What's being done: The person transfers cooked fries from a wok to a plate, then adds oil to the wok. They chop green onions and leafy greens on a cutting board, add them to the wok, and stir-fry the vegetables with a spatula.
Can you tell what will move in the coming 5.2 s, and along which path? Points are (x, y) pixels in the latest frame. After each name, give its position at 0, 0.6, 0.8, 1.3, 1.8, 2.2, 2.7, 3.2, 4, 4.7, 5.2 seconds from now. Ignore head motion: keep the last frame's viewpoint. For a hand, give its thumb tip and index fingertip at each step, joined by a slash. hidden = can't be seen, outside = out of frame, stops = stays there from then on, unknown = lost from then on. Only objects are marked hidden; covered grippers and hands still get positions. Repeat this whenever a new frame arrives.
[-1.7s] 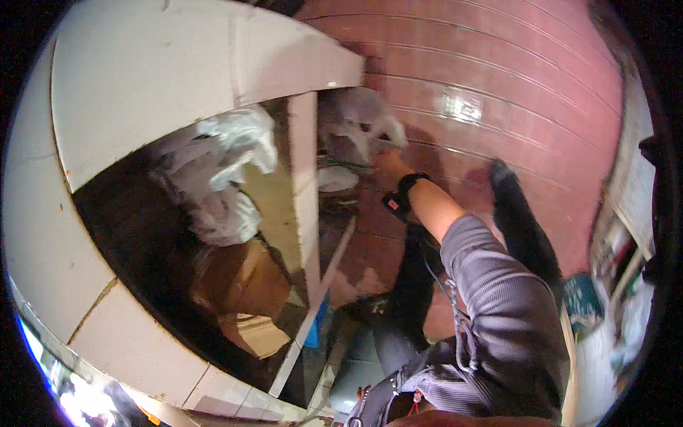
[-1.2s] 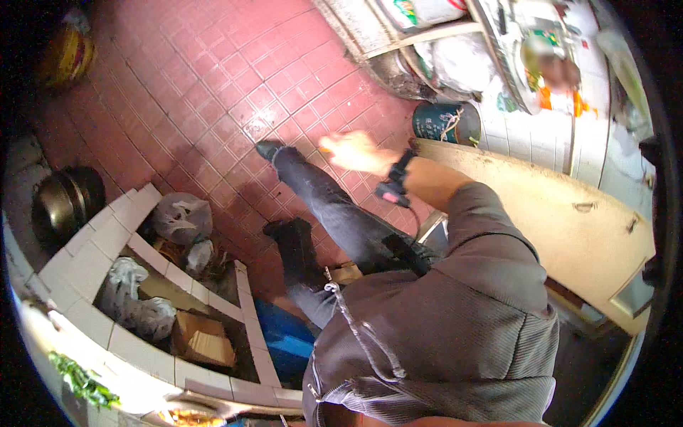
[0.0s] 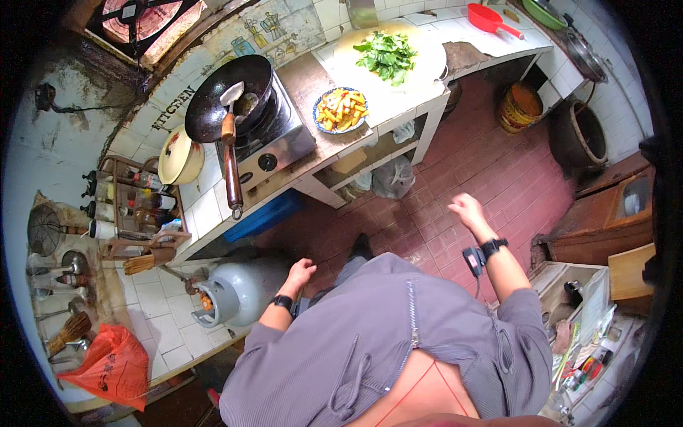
blue patterned bowl of fries: (340, 110) (343, 111) (343, 112) (434, 145) (547, 326) (533, 385) (545, 368) (547, 376) stops
left hand: (316, 268)/(311, 262) (290, 275)/(287, 272) (286, 269)/(287, 268) (320, 234)/(319, 231) (414, 227)/(413, 223) (519, 289)/(522, 286) (531, 320)/(532, 320) (526, 288)/(527, 285) (376, 267)/(372, 259) (303, 274)/(298, 269) (289, 255)/(287, 251)
right hand: (448, 206)/(456, 207) (359, 131)/(355, 130) (361, 134)/(358, 131) (435, 167)/(432, 162) (525, 334)/(529, 329) (506, 389)/(508, 387) (519, 368)/(518, 367) (521, 370)/(521, 369) (508, 244)/(506, 238) (231, 143)/(232, 130) (258, 108)/(250, 103)

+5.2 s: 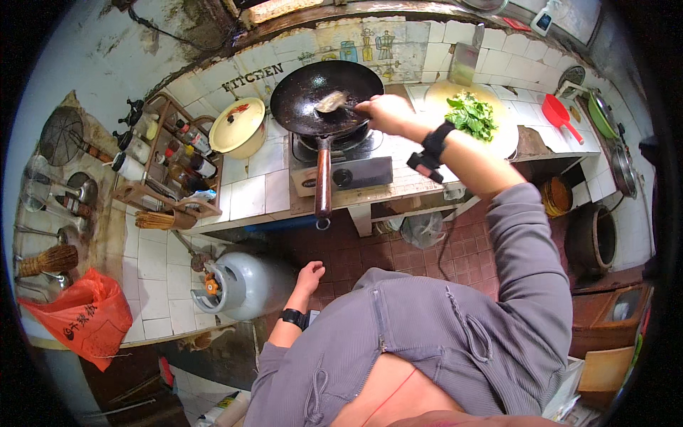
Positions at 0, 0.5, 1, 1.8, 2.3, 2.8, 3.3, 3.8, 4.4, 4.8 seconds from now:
green onion stalk: (530, 425) (530, 425) (530, 425) (521, 422) (527, 425) (550, 409) (556, 404) (558, 401) (590, 311) (590, 243)
left hand: (324, 268)/(321, 263) (357, 259)/(358, 252) (404, 265)/(407, 261) (511, 358)/(514, 352) (535, 387)/(541, 384) (552, 391)/(553, 391) (554, 397)/(557, 395) (557, 396)/(555, 395) (596, 300)/(594, 309) (596, 230)/(596, 232)
right hand: (372, 122)/(363, 113) (362, 160)/(358, 129) (531, 370)/(531, 370) (521, 425)/(522, 422) (525, 426)/(529, 424) (546, 414)/(548, 414) (551, 406)/(551, 407) (554, 404)/(554, 404) (545, 407)/(546, 409) (562, 386)/(567, 383)

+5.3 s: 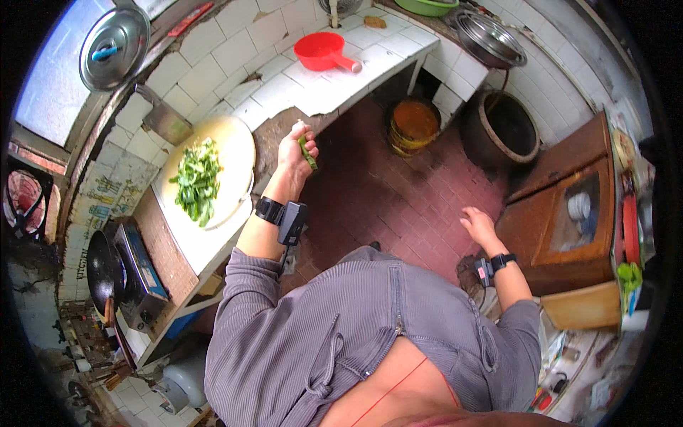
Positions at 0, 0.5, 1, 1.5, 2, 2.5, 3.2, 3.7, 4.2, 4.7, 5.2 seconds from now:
green onion stalk: (304, 146) (313, 40) (328, 69) (321, 52) (235, 195) (234, 199) (235, 175) (240, 177) (243, 178) (243, 163) (243, 167)
steel cleaver: (166, 122) (166, 122) (166, 122) (166, 122) (166, 122) (171, 128) (214, 109) (244, 158) (240, 159) (248, 151) (251, 155)
left hand: (302, 122)/(306, 127) (318, 37)/(315, 42) (332, 71)/(330, 67) (322, 55)/(320, 54) (237, 196)/(231, 196) (235, 201)/(230, 197) (246, 188)/(230, 187) (245, 183)/(236, 182) (248, 182)/(241, 182) (247, 166)/(239, 164) (248, 168)/(246, 168)
right hand: (463, 220)/(465, 210) (365, 83)/(365, 80) (360, 78)/(361, 79) (381, 62)/(379, 64) (267, 30)/(253, 28) (164, 107)/(161, 106) (258, 90)/(251, 88) (277, 133)/(287, 140) (276, 137)/(284, 145) (282, 130)/(286, 131) (279, 132)/(286, 133)

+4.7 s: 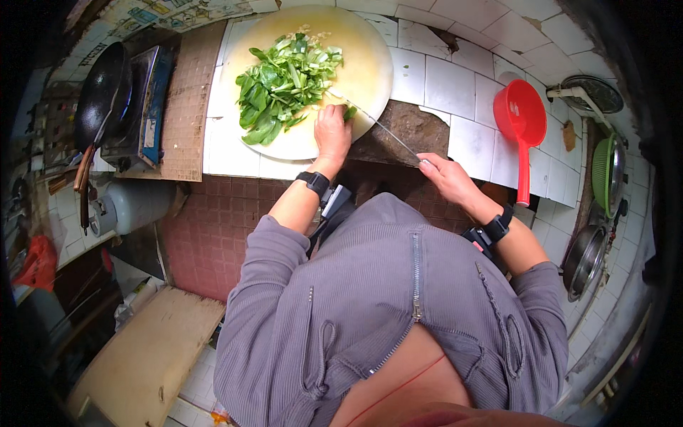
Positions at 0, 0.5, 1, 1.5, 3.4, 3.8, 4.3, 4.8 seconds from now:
steel cleaver: (368, 117) (365, 122) (363, 118) (354, 119) (342, 117) (344, 119) (341, 122) (334, 118)
left hand: (349, 120)/(344, 110) (348, 124)/(346, 120) (346, 118)/(348, 114) (344, 125)/(346, 120) (338, 124)/(338, 120) (336, 125)/(335, 121) (334, 127)/(335, 124) (322, 125)/(322, 119)
right hand: (421, 163)/(421, 155) (416, 159)/(417, 154) (416, 150)/(416, 148) (411, 152)/(413, 148) (404, 150)/(413, 162) (406, 150)/(415, 161) (404, 153)/(410, 162) (400, 148)/(401, 153)

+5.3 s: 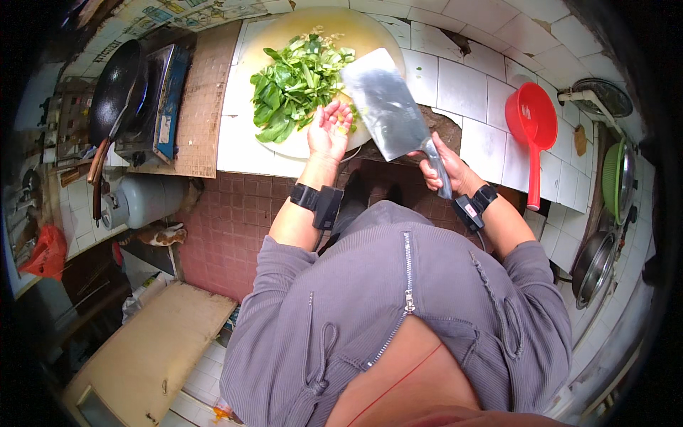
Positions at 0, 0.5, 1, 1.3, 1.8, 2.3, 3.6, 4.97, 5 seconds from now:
metal spatula with wooden handle: (113, 130) (113, 130) (113, 130) (113, 130) (113, 130) (113, 130) (104, 112) hidden hidden
green onion stalk: (351, 117) (365, 110) (270, 74) (197, 78) (129, 92) stops
steel cleaver: (384, 104) (391, 140) (318, 105) (167, 73) (364, 42) (386, 54) hidden (210, 204) (210, 204)
left hand: (317, 105)/(338, 99) (370, 121)/(356, 100) (264, 87)/(250, 76) (101, 74)/(96, 78) (29, 126)/(41, 128) (26, 209)/(38, 214) (75, 185)/(83, 180) (79, 211)/(95, 183) (84, 203)/(101, 177)
right hand: (438, 133)/(409, 156) (424, 175)/(397, 190) (349, 158)/(338, 181) (197, 104)/(204, 132) (356, 106)/(369, 96) (374, 104)/(386, 91) (106, 111)/(111, 103) (157, 236)/(132, 228) (174, 232)/(152, 219)

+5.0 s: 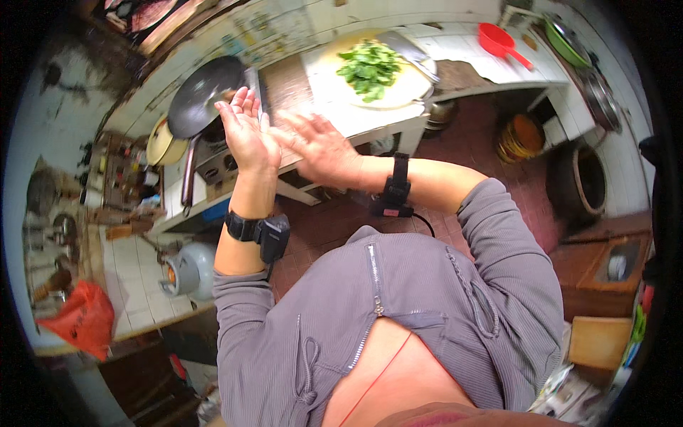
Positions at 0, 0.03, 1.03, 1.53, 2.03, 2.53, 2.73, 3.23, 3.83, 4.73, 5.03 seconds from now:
steel cleaver: (402, 47) (402, 47) (405, 41) (412, 30) (402, 32) (393, 34) (397, 39) (400, 37) (403, 31) (400, 55) (399, 51)
left hand: (213, 106)/(243, 87) (228, 95)/(255, 81) (392, 61)/(382, 49) (387, 71)/(379, 64) (355, 59)/(353, 56) (379, 50)/(360, 53) (392, 52)/(374, 48) (386, 54)/(367, 50) (394, 35)/(383, 33) (390, 34)/(371, 25) (379, 36)/(361, 21)
right hand: (308, 162)/(285, 138) (328, 158)/(308, 133) (426, 81)/(422, 67) (444, 53)/(438, 52) (434, 55)/(427, 56) (426, 55)/(420, 56) (431, 58)/(424, 59) (430, 72)/(422, 73) (437, 56)/(427, 55) (420, 74)/(419, 69) (409, 54)/(407, 46)

